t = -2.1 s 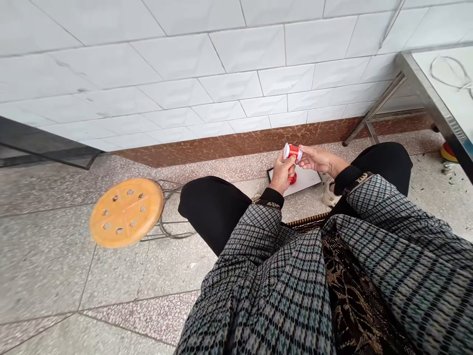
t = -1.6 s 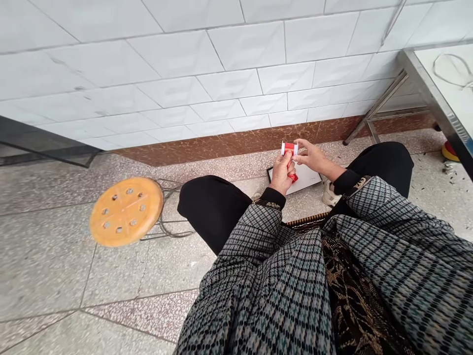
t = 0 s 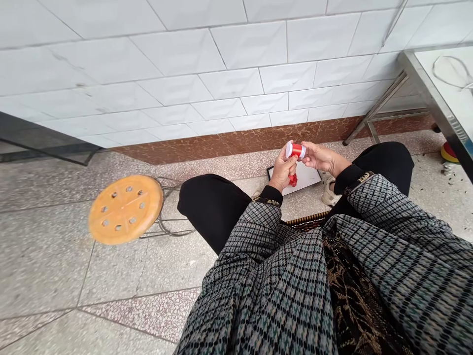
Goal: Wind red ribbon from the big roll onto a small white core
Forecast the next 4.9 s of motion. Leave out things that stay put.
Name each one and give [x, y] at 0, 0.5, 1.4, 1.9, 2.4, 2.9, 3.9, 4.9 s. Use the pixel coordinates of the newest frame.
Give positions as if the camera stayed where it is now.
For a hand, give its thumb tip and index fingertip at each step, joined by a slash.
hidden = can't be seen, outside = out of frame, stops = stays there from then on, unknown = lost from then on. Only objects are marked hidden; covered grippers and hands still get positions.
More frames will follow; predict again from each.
left hand: [299, 155]/[294, 147] [291, 147]/[287, 156] [296, 150]/[293, 159] [298, 151]/[294, 159] [299, 153]/[293, 147] [293, 150]/[289, 157] [296, 149]/[292, 158] [294, 150]/[291, 154]
right hand: [298, 142]/[296, 150] [293, 158]/[292, 144] [298, 145]/[298, 144] [298, 143]/[299, 149] [300, 143]/[299, 148] [295, 150]/[296, 152] [298, 142]/[298, 146] [297, 141]/[297, 155]

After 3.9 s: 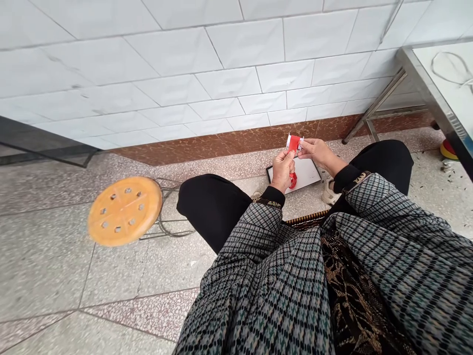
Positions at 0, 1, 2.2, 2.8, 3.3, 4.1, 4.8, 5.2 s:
left hand: [295, 148]/[290, 157] [293, 149]/[290, 153] [295, 148]/[291, 157] [297, 148]/[297, 157] [299, 152]/[293, 149] [289, 145]/[287, 158] [297, 148]/[293, 156] [298, 150]/[292, 144]
right hand: [296, 141]/[297, 145] [296, 140]/[295, 154] [297, 144]/[301, 142] [299, 140]/[299, 145] [300, 142]/[297, 149] [291, 155]/[291, 144] [297, 135]/[298, 143] [299, 139]/[297, 148]

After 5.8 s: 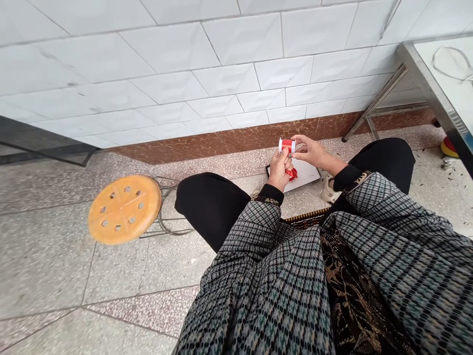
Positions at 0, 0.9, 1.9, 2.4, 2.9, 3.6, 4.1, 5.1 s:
small white spool with red ribbon: [287, 145] [294, 139] [296, 151] [290, 145] [298, 136] [296, 141] [296, 147] [289, 145]
left hand: [288, 144]/[285, 155] [293, 146]/[287, 158] [298, 158]/[294, 144] [292, 147]/[288, 153] [296, 147]/[293, 153] [299, 151]/[297, 158] [298, 150]/[295, 153] [290, 145]/[287, 156]
right hand: [291, 155]/[290, 141] [298, 138]/[297, 141] [297, 141]/[295, 158] [292, 151]/[295, 143] [298, 140]/[301, 138] [297, 140]/[298, 143] [300, 141]/[298, 148] [293, 154]/[295, 143]

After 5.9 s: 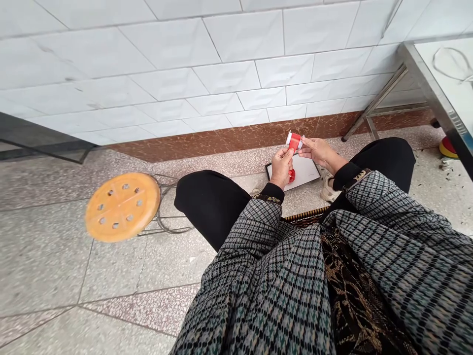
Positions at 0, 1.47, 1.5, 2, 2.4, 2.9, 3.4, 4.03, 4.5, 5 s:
small white spool with red ribbon: [294, 140] [294, 137] [295, 137] [293, 142] [293, 143] [290, 146] [275, 98] [271, 92] [277, 98] [277, 101]
red ribbon strand: [291, 169] [292, 169] [292, 169] [292, 171] [293, 172] [292, 170] [283, 137] [270, 126] [272, 130] [272, 131]
left hand: [294, 146]/[289, 155] [292, 144]/[288, 155] [292, 144]/[289, 154] [294, 145]/[289, 154] [293, 145]/[288, 156] [291, 144]/[287, 155] [275, 90]/[274, 111] [271, 90]/[266, 109] [277, 96]/[273, 112] [279, 98]/[275, 100]
right hand: [299, 136]/[299, 143] [296, 144]/[297, 136] [297, 144]/[297, 136] [294, 138]/[295, 145] [297, 139]/[296, 147] [295, 140]/[293, 152] [282, 115]/[281, 91] [276, 103]/[277, 93] [282, 98]/[281, 99] [284, 98]/[278, 105]

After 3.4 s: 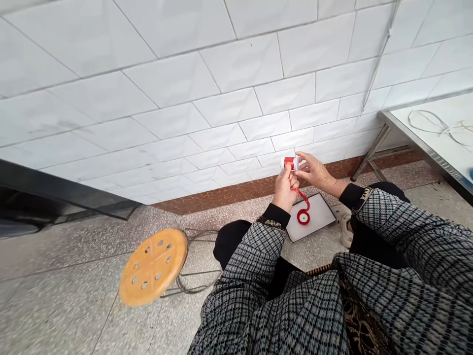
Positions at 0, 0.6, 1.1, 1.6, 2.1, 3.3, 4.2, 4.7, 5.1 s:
red ribbon strand: [299, 192] [287, 184] [289, 186] stops
left hand: [289, 159]/[290, 173] [286, 158]/[283, 170] [290, 161]/[288, 171] [292, 163]/[289, 162] [288, 159]/[286, 170] [293, 162]/[292, 170] stops
right hand: [295, 173]/[293, 156] [290, 163]/[290, 156] [294, 159]/[293, 161] [296, 158]/[292, 166] [292, 171]/[290, 159] [294, 161]/[294, 160] [297, 158]/[293, 168] [293, 165]/[294, 162] [297, 157]/[296, 163]

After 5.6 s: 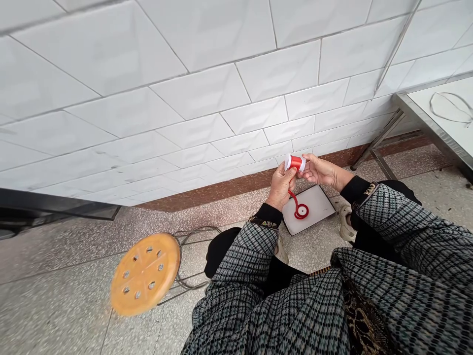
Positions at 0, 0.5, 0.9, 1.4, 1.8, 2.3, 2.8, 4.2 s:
left hand: [298, 166]/[293, 165] [290, 160]/[289, 173] [294, 163]/[291, 172] [295, 162]/[297, 172] [297, 164]/[297, 174] [299, 166]/[295, 173] [299, 169]/[295, 171] [298, 165]/[294, 170]
right hand: [299, 154]/[296, 168] [294, 172]/[293, 158] [297, 163]/[298, 156] [296, 163]/[298, 158] [296, 157]/[297, 163] [300, 157]/[298, 162] [300, 158]/[298, 171] [302, 155]/[299, 160]

